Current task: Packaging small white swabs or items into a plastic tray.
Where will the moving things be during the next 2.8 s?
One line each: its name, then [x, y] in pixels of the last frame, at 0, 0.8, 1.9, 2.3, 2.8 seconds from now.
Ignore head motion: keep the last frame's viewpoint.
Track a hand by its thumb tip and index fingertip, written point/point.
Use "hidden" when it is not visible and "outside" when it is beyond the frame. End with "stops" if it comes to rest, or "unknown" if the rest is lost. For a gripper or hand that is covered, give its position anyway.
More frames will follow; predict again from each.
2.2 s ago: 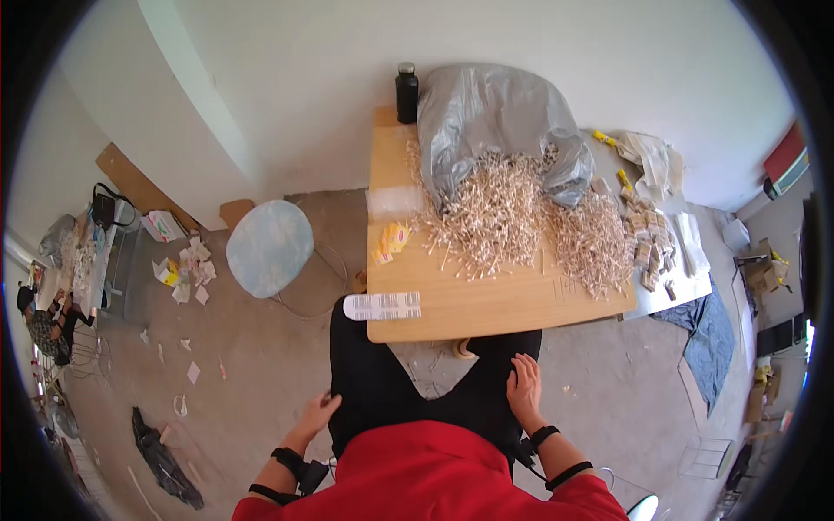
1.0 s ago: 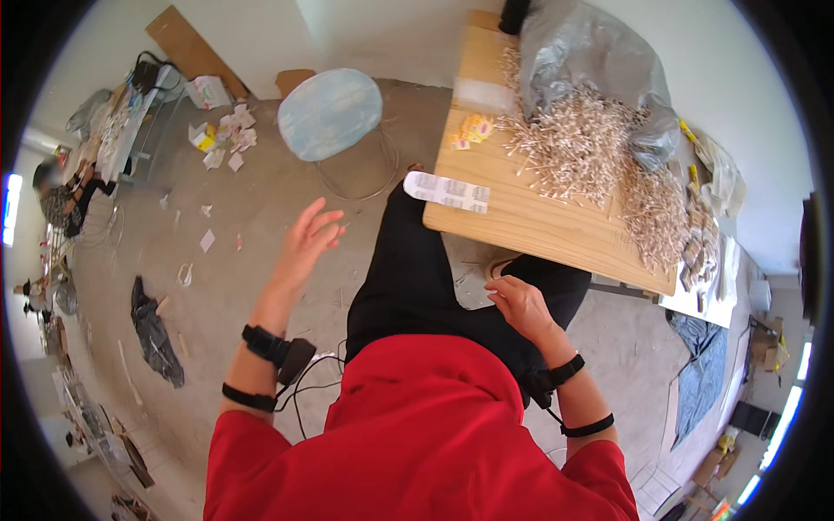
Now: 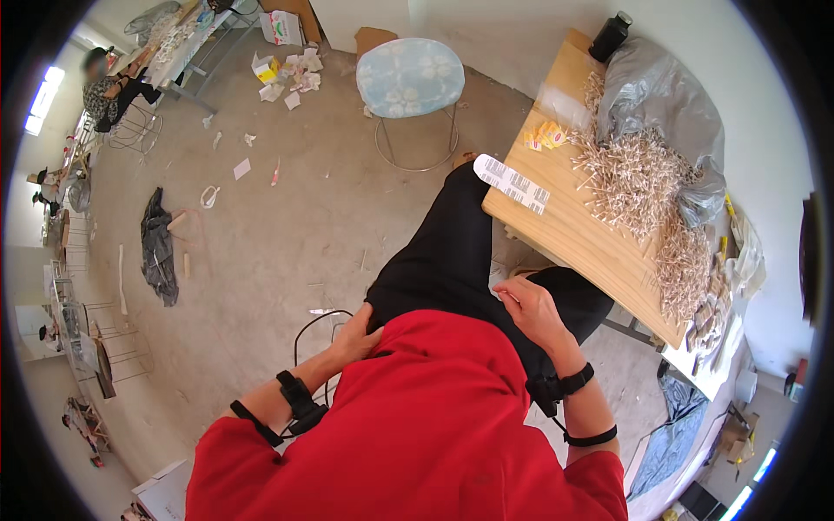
grey fabric face mask: hidden [361, 312] [372, 195] [449, 202] [485, 191]
left hand: [382, 326]/[379, 309] [349, 305]/[360, 304] [331, 186]/[347, 177] [435, 216]/[414, 184] [415, 201]/[418, 205]
right hand: [503, 295]/[501, 290] [509, 320]/[506, 314] [466, 200]/[449, 199] [481, 172]/[449, 175] [596, 158]/[565, 156]

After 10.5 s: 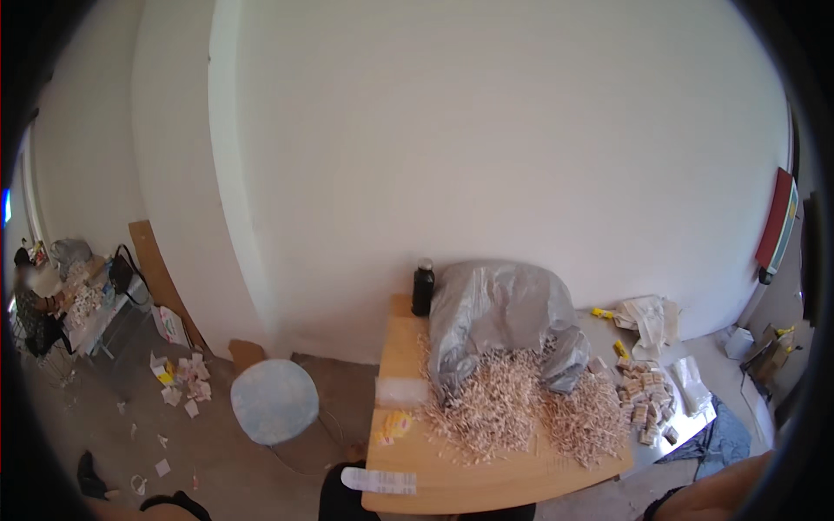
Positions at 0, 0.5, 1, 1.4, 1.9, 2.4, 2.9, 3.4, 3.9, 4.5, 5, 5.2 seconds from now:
small clear plastic bag: hidden hidden hidden hidden hidden hidden hidden [399, 401] [394, 407] [376, 471] [371, 487] [370, 486]

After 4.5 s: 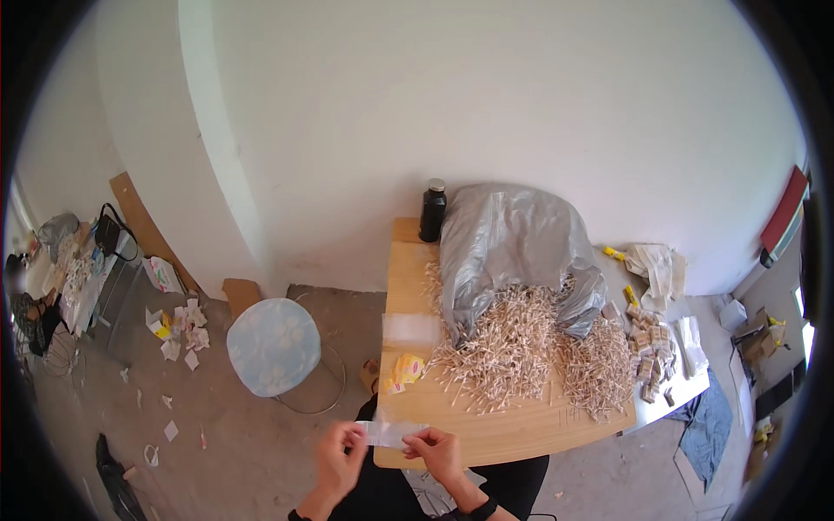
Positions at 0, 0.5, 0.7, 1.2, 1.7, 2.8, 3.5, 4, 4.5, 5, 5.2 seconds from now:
small clear plastic bag: [390, 434] [384, 452] [382, 451] [362, 443] [351, 431] [340, 424] [355, 434] [367, 438] [373, 433] stops
left hand: [367, 436]/[361, 429] [379, 457]/[376, 453] [381, 459]/[376, 453] [366, 460]/[362, 456] [354, 444]/[348, 443] [365, 443]/[362, 442] [375, 447]/[376, 450] [379, 446]/[380, 450] [383, 446]/[378, 443] outside unknown
right hand: [405, 436]/[405, 440] [390, 459]/[397, 462] [391, 453]/[398, 454] [378, 451]/[380, 449] [368, 444]/[373, 429] [395, 446]/[393, 434] [375, 428]/[374, 424] [382, 424]/[382, 422] [390, 422]/[392, 420] outside unknown

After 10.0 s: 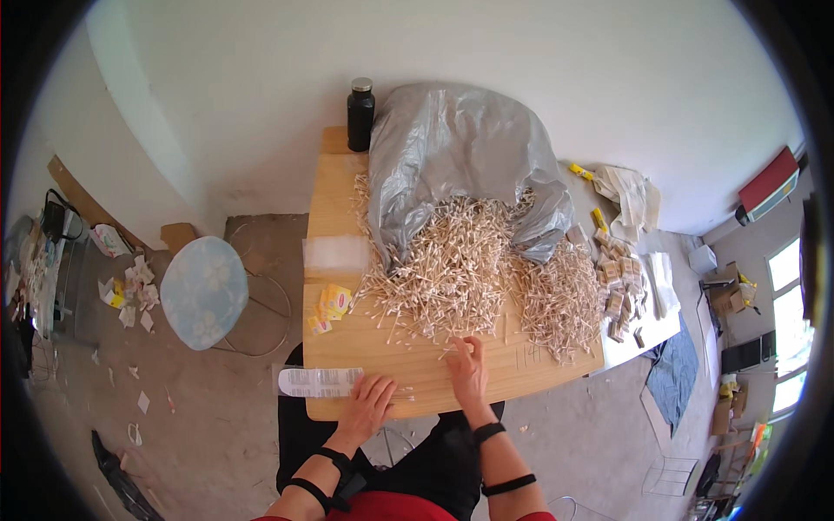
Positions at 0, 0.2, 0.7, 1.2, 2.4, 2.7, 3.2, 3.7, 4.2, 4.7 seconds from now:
right hand: [449, 357]/[449, 349] [437, 366]/[437, 360] [417, 365]/[417, 358] [420, 368]/[418, 362] [416, 363]/[418, 362] [433, 354]/[433, 352] [429, 374]/[431, 369] [416, 372]/[421, 367] [397, 343]/[404, 343] [412, 372]/[415, 363]

